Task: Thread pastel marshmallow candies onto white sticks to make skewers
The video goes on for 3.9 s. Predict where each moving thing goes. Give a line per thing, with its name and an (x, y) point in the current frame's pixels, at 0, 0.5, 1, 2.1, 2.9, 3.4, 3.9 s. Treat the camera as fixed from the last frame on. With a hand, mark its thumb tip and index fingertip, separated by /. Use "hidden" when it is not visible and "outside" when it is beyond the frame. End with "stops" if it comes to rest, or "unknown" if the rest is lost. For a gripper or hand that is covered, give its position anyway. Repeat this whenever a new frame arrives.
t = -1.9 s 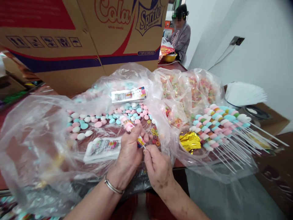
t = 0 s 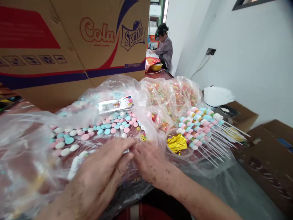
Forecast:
marshmallow skewer in printed wrapper: (122, 151) (116, 178) hidden (139, 162) (150, 162) (140, 170) (146, 173)
left hand: (135, 161)/(140, 147) (133, 169)/(135, 162) (143, 162)/(149, 162) (150, 146)/(145, 154) (160, 146)/(158, 150) unknown
right hand: (134, 155)/(133, 156) (137, 169)/(137, 169) (148, 168)/(151, 174) (183, 136)/(177, 134) (164, 147)/(162, 152) (159, 164)/(155, 162) (159, 161)/(158, 162)

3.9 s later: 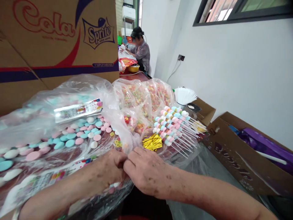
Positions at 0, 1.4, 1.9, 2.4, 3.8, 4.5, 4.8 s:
pastel marshmallow skewer: hidden hidden hidden hidden hidden (133, 139) (129, 146)
clear printed candy wrapper: hidden (49, 189) (49, 189) (72, 171) (114, 145) (94, 152) (95, 156)
right hand: (129, 168)/(129, 169) (98, 153)/(94, 159) (95, 166)/(93, 172) (93, 163)/(91, 159) (193, 118)/(193, 121) (160, 139)/(151, 136) (157, 143)/(148, 142)

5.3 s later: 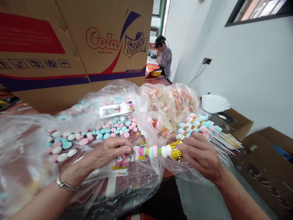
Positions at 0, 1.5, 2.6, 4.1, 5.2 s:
pastel marshmallow skewer: (156, 152) (145, 156) (125, 141) (125, 128) hidden
clear printed candy wrapper: (136, 153) hidden (122, 139) (124, 127) hidden
left hand: (132, 149)/(130, 156) (143, 156)/(152, 147) (131, 128)/(131, 131) (143, 139)/(149, 144) (133, 154)/(137, 147)
right hand: (182, 149)/(175, 149) (159, 160)/(164, 170) (137, 164)/(136, 173) (141, 155)/(135, 163) (136, 161)/(135, 163)

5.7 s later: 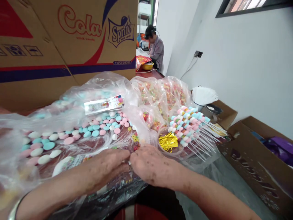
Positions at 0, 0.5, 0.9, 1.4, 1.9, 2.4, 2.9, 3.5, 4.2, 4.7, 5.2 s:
pastel marshmallow skewer: hidden (121, 150) (122, 154) (136, 160) (131, 158) (120, 165) (122, 156) (124, 144) (92, 144) hidden hidden
clear printed candy wrapper: hidden (126, 146) (124, 151) (137, 159) (131, 158) (118, 165) (120, 157) (124, 146) (91, 147) hidden hidden
gold twist tie: hidden hidden hidden (149, 141) (140, 137) hidden hidden hidden hidden hidden hidden
right hand: (135, 166)/(136, 168) (168, 136)/(165, 136) (173, 135)/(169, 134) (156, 136)/(153, 139) (145, 143)/(143, 150) (139, 164)/(133, 162) (144, 150)/(140, 154) (131, 131)/(129, 134) (99, 153)/(95, 158) (121, 151)/(120, 156) (120, 161)/(120, 167)

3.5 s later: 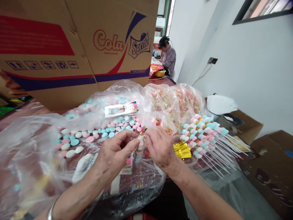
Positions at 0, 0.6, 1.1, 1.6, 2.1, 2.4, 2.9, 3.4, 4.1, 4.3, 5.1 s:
pastel marshmallow skewer: (140, 147) (114, 143) hidden hidden hidden hidden hidden hidden hidden hidden hidden
clear printed candy wrapper: (140, 149) (113, 147) hidden hidden hidden hidden hidden hidden hidden hidden hidden
clear printed candy wrapper: hidden hidden (104, 166) (104, 166) (115, 162) (132, 154) (157, 151) (164, 151) (167, 152) (162, 148) (145, 146)
left hand: (140, 139)/(140, 142) (116, 137)/(122, 139) unknown
right hand: (147, 135)/(144, 138) (119, 153)/(115, 156) (136, 153)/(135, 158) (135, 162)/(134, 169) (137, 161)/(136, 166) (139, 152)/(136, 153) (156, 149)/(152, 152) (161, 150)/(164, 160) (166, 152)/(166, 162) (198, 136)/(193, 135) (215, 141)/(210, 137)

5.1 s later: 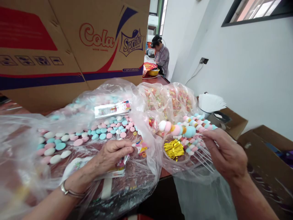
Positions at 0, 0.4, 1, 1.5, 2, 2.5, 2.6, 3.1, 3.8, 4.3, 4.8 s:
pastel marshmallow skewer: (179, 130) (161, 141) (152, 155) (146, 157) (138, 160) (126, 141) (122, 143) (115, 151) (111, 144) (111, 132) (125, 132)
clear printed candy wrapper: (136, 148) (132, 150) (139, 161) (135, 159) (125, 148) (115, 139) (111, 142) (101, 156) (102, 150) (103, 134) (120, 135)
left hand: (133, 148)/(133, 157) (131, 149)/(128, 162) (139, 165)/(135, 170) (139, 166)/(141, 164) (144, 172)/(150, 161) (128, 164)/(126, 171) (114, 145)/(118, 147) (105, 132)/(105, 135) (121, 133)/(118, 138) (133, 141)/(139, 148) (140, 156)/(142, 164)
right hand: (206, 139)/(201, 135) (191, 144)/(184, 141) (178, 148)/(174, 150) (171, 154)/(174, 164) (153, 160)/(156, 169) (154, 149)/(155, 158) (150, 151)/(148, 159) (139, 163)/(137, 173) (135, 164)/(132, 167) (134, 160)/(128, 162) (128, 152)/(133, 155)

